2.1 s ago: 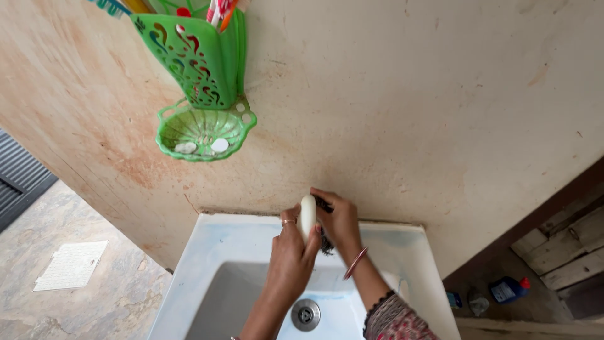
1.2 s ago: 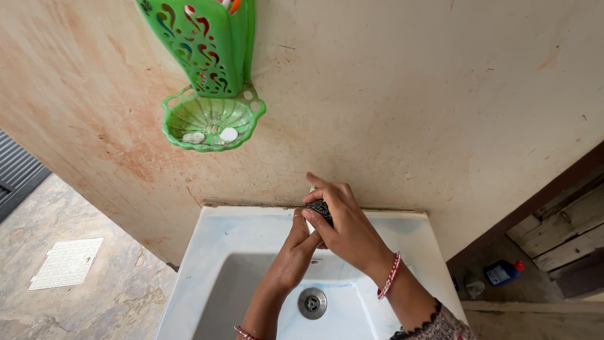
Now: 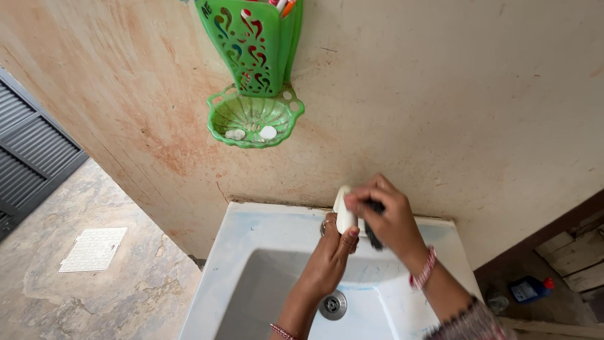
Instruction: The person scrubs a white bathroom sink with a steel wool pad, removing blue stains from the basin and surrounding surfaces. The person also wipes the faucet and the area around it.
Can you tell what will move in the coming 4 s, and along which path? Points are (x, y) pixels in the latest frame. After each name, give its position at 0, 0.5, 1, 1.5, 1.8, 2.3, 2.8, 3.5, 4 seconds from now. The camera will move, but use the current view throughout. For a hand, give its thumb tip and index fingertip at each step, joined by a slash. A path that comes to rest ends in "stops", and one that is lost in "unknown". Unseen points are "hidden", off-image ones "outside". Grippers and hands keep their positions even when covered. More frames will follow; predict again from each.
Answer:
dark steel wool pad: (373, 223) (379, 200) (360, 227) (366, 196) (364, 214) (367, 221) (365, 223) (345, 214) (350, 224)
left hand: (355, 227)/(348, 224) (321, 238)/(321, 229) (345, 236)/(342, 227) (349, 237)/(346, 224) (346, 233)/(344, 218) (342, 236)/(339, 221) (338, 233)/(337, 219) (330, 233)/(333, 219) (341, 238)/(333, 204)
right hand: (349, 209)/(348, 203) (345, 195)/(348, 194) (342, 228)/(345, 225) (343, 212)/(344, 208) (336, 226)/(337, 224) (355, 195)/(352, 194) (348, 209)/(348, 206) (330, 207)/(331, 206) (348, 194)/(345, 183)

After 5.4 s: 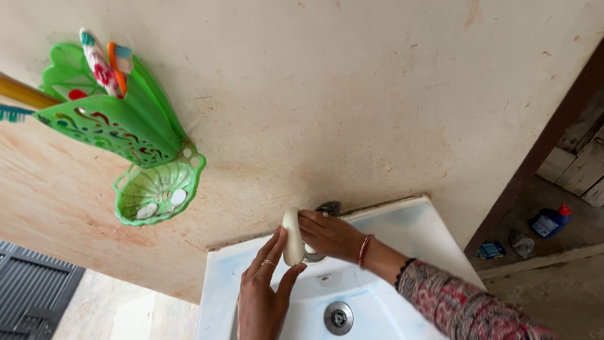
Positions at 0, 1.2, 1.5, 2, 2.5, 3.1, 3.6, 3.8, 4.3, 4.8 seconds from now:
dark steel wool pad: (327, 210) (330, 231) (325, 252) (305, 259) (299, 251) (300, 255) (298, 256) (295, 259) (295, 258) (288, 252)
left hand: (302, 266)/(283, 228) (299, 266)/(280, 229) (298, 272)/(268, 242) (312, 288)/(296, 272) (292, 274)/(288, 255) (293, 274)/(296, 254) (290, 278)/(290, 256) (290, 278)/(294, 259) (291, 283)/(295, 263) (267, 287)/(262, 258)
right hand: (305, 238)/(296, 225) (306, 259)/(303, 253) (312, 281)/(305, 272) (314, 284)/(300, 269) (304, 280)/(293, 262) (304, 286)/(298, 266) (299, 288)/(294, 274) (301, 289)/(297, 273) (303, 291)/(298, 274) (282, 276)/(283, 265)

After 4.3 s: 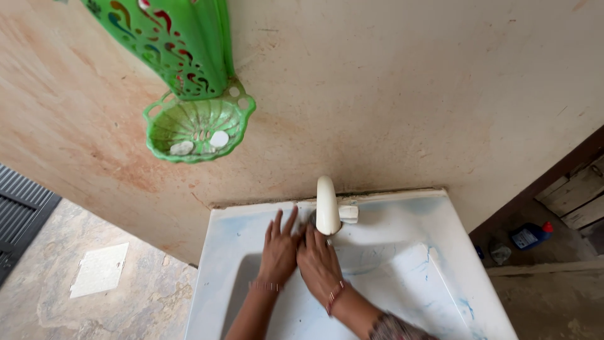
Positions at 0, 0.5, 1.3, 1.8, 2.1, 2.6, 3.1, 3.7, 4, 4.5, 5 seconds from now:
dark steel wool pad: (309, 223) (305, 215) (282, 209) (283, 204) (235, 209) (248, 215) (221, 220) (215, 232) (266, 237) (306, 221) (293, 213)
left hand: (301, 246)/(307, 227) (276, 247)/(275, 218) (248, 286)/(220, 250) (249, 282)/(213, 246) (247, 282)/(215, 248) (249, 283)/(212, 245) (251, 284)/(200, 247) (252, 285)/(201, 246) (252, 284)/(203, 244) (252, 281)/(209, 244) (252, 282)/(210, 244)
right hand: (313, 255)/(310, 239) (295, 237)/(297, 228) (280, 223)/(276, 211) (283, 217)/(280, 209) (242, 220)/(237, 213) (257, 231)/(251, 217) (227, 230)/(219, 229) (220, 240)/(218, 236) (266, 251)/(266, 246) (298, 236)/(299, 230) (290, 224)/(291, 221)

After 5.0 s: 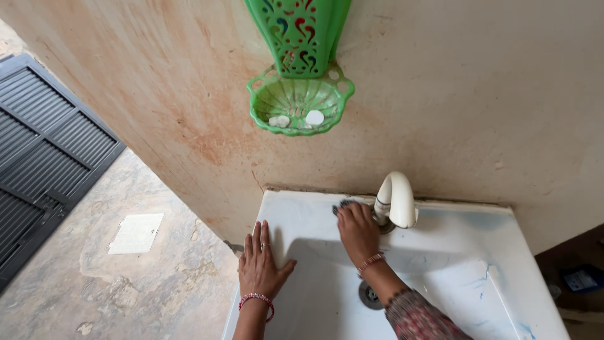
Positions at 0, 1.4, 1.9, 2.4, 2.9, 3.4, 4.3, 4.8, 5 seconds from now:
dark steel wool pad: (343, 207) (332, 212) (425, 228) (409, 242) (413, 233) (398, 243) (370, 228) (368, 228) (360, 218)
left hand: (295, 265)/(261, 221) (282, 240)/(266, 222) (307, 258)/(293, 220) (339, 251)/(328, 211) stops
right hand: (339, 217)/(341, 214) (331, 222)/(334, 216) (419, 241)/(418, 233) (394, 250)/(395, 236) (403, 243)/(403, 231) (390, 259)/(389, 240) (365, 244)/(366, 234) (360, 241)/(362, 237) (353, 230)/(358, 226)

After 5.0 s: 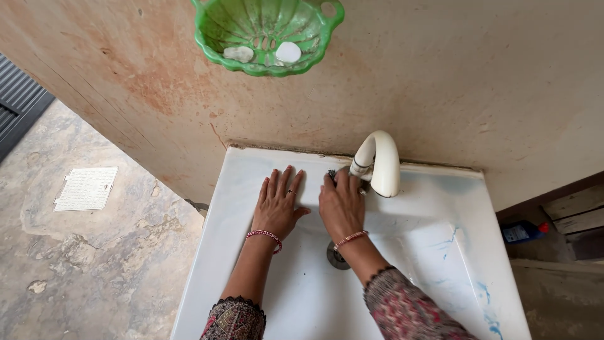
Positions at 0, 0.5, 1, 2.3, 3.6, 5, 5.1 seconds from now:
dark steel wool pad: (332, 176) (342, 189) hidden (412, 183) (473, 270) outside (475, 315)
left hand: (308, 212)/(299, 171) (308, 211)/(299, 171) (308, 208)/(300, 168) (310, 207)/(296, 162) (309, 210)/(302, 164) outside/(382, 301) outside/(384, 317)
right hand: (325, 188)/(330, 184) (330, 206)/(336, 193) (323, 196)/(331, 190) (407, 192)/(405, 184) (477, 286)/(465, 276) outside (479, 331)/(466, 317)

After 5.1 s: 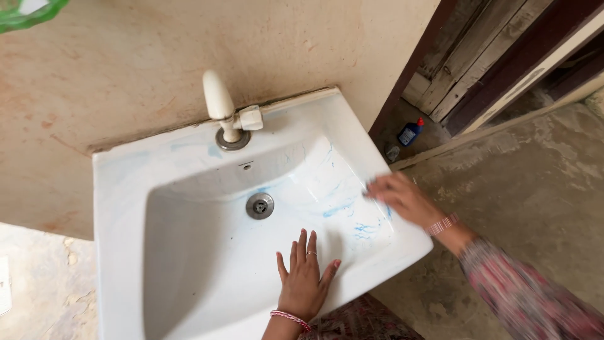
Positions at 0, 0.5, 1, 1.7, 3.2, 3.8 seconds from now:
dark steel wool pad: (370, 190) (387, 211) (385, 203) (312, 306) (250, 318) (365, 210)
left hand: (337, 259)/(308, 232) (324, 250)/(303, 235) (308, 265)/(306, 261) (262, 292)/(270, 277) (237, 309)/(222, 303) (317, 262)/(292, 248)
right hand: (378, 200)/(365, 195) (398, 222)/(380, 213) (387, 213)/(371, 205) (322, 321)/(311, 309) (254, 321)/(250, 314) (375, 214)/(361, 210)

